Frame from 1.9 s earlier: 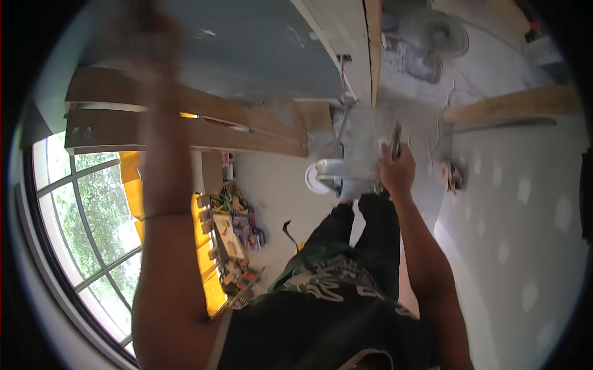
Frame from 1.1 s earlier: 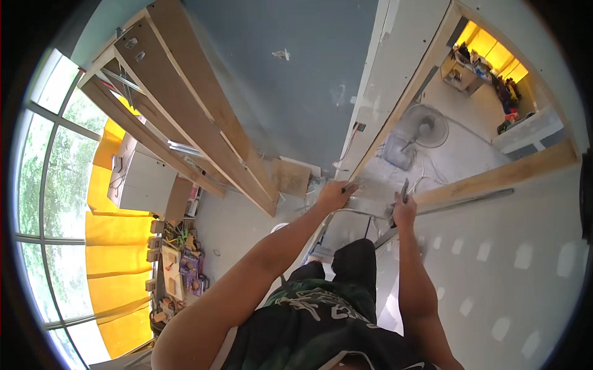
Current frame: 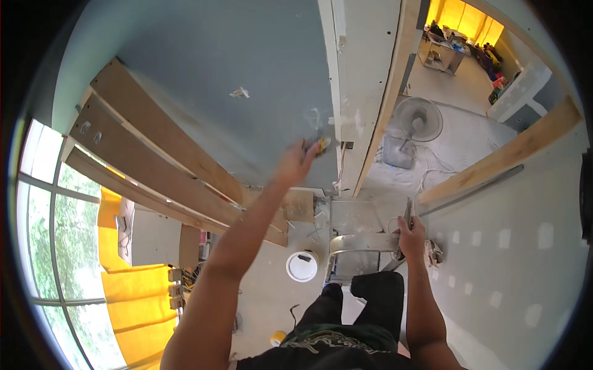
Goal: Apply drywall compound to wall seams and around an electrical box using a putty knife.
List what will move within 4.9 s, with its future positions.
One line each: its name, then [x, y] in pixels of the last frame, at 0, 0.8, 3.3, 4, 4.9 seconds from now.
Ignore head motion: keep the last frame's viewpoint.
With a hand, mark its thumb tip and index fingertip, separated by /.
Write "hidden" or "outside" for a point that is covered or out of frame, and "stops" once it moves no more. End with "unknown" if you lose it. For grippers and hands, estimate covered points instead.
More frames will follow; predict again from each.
wide putty knife with yellow and black handle: [317, 146] [326, 57] hidden [187, 1] outside
compound-covered metal putty knife: [409, 213] [415, 214] [358, 65] [358, 62] [362, 50]
left hand: [316, 145]/[303, 147] [327, 51]/[306, 54] outside outside outside
right hand: [401, 215]/[401, 220] [408, 214]/[406, 222] [355, 72]/[363, 77] [358, 64]/[369, 73] [360, 53]/[372, 61]

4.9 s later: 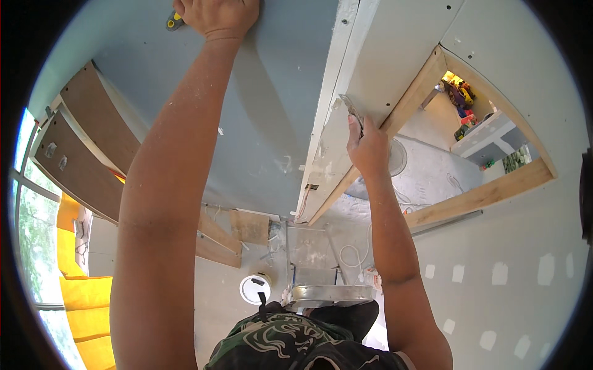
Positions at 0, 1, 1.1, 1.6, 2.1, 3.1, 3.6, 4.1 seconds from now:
wide putty knife with yellow and black handle: [177, 19] [178, 16] [179, 18] outside [179, 14] [177, 17] stops
compound-covered metal putty knife: [353, 112] [352, 113] [355, 113] [342, 156] [326, 163] [340, 141] [346, 127] [332, 163]
right hand: [350, 116]/[360, 125] [352, 118]/[362, 126] [353, 118]/[362, 126] [340, 161]/[349, 166] [329, 163]/[340, 172] [339, 143]/[346, 148] [345, 129]/[353, 137] [333, 165]/[344, 171]

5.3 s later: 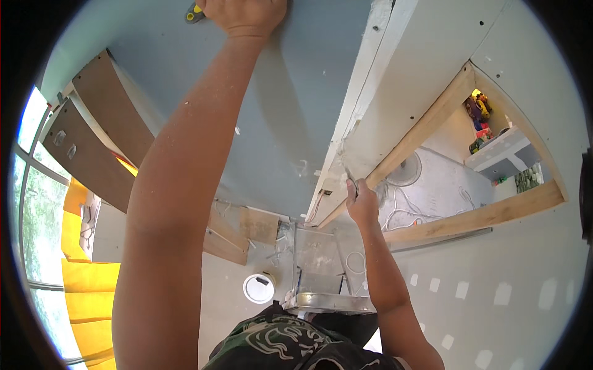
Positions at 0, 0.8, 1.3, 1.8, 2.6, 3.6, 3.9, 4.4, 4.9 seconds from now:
wide putty knife with yellow and black handle: [197, 12] [203, 18] outside [203, 11] [205, 13] outside outside outside outside
compound-covered metal putty knife: [351, 179] [348, 188] [354, 155] [359, 179] [349, 178] [358, 177] [372, 140] [366, 145] [371, 136]
right hand: [349, 180]/[356, 186] [350, 187]/[356, 191] [354, 156]/[362, 164] [357, 179]/[364, 185] [352, 179]/[359, 183] [354, 178]/[363, 184] [368, 143]/[377, 153] [365, 145]/[372, 154] [370, 135]/[382, 146]

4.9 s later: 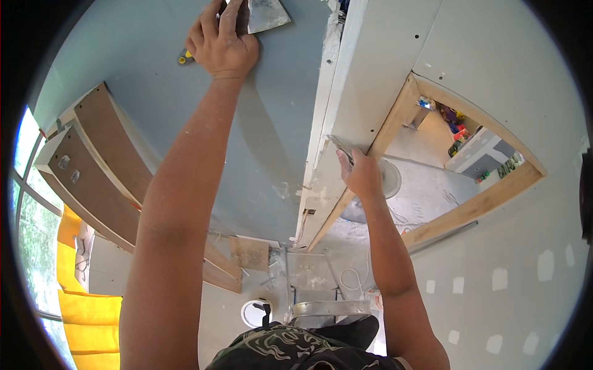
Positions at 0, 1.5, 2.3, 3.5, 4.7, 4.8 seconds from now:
wide putty knife with yellow and black handle: [242, 20] [241, 26] [189, 54] [191, 55] [242, 26] [241, 25]
compound-covered metal putty knife: [341, 150] [336, 170] [334, 167] [334, 174] [327, 207] [328, 193]
right hand: [340, 149]/[351, 158] [333, 174]/[341, 182] [330, 173]/[335, 178] [332, 174]/[339, 179] [324, 206]/[332, 211] [325, 194]/[333, 200]

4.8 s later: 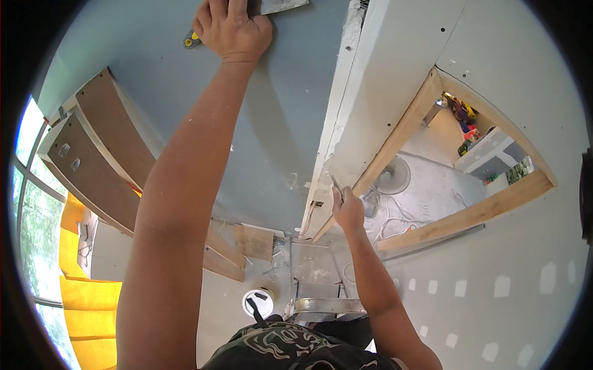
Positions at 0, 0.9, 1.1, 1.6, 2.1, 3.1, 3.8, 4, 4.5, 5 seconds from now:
wide putty knife with yellow and black handle: [253, 8] [192, 42] [195, 38] [195, 40] [195, 42] hidden [194, 40] [196, 40] [202, 44] [196, 44]
compound-covered metal putty knife: [337, 188] [319, 205] [335, 175] [316, 198] [322, 222] [334, 183] [336, 179] [336, 174] [335, 207] [333, 180]
right hand: [334, 188]/[342, 195] [314, 206]/[325, 205] [320, 172]/[331, 176] [308, 197]/[312, 198] [316, 226]/[324, 222] [331, 182]/[336, 181] [335, 180]/[342, 186] [335, 177]/[344, 181] [335, 201]/[342, 203] [332, 181]/[340, 186]

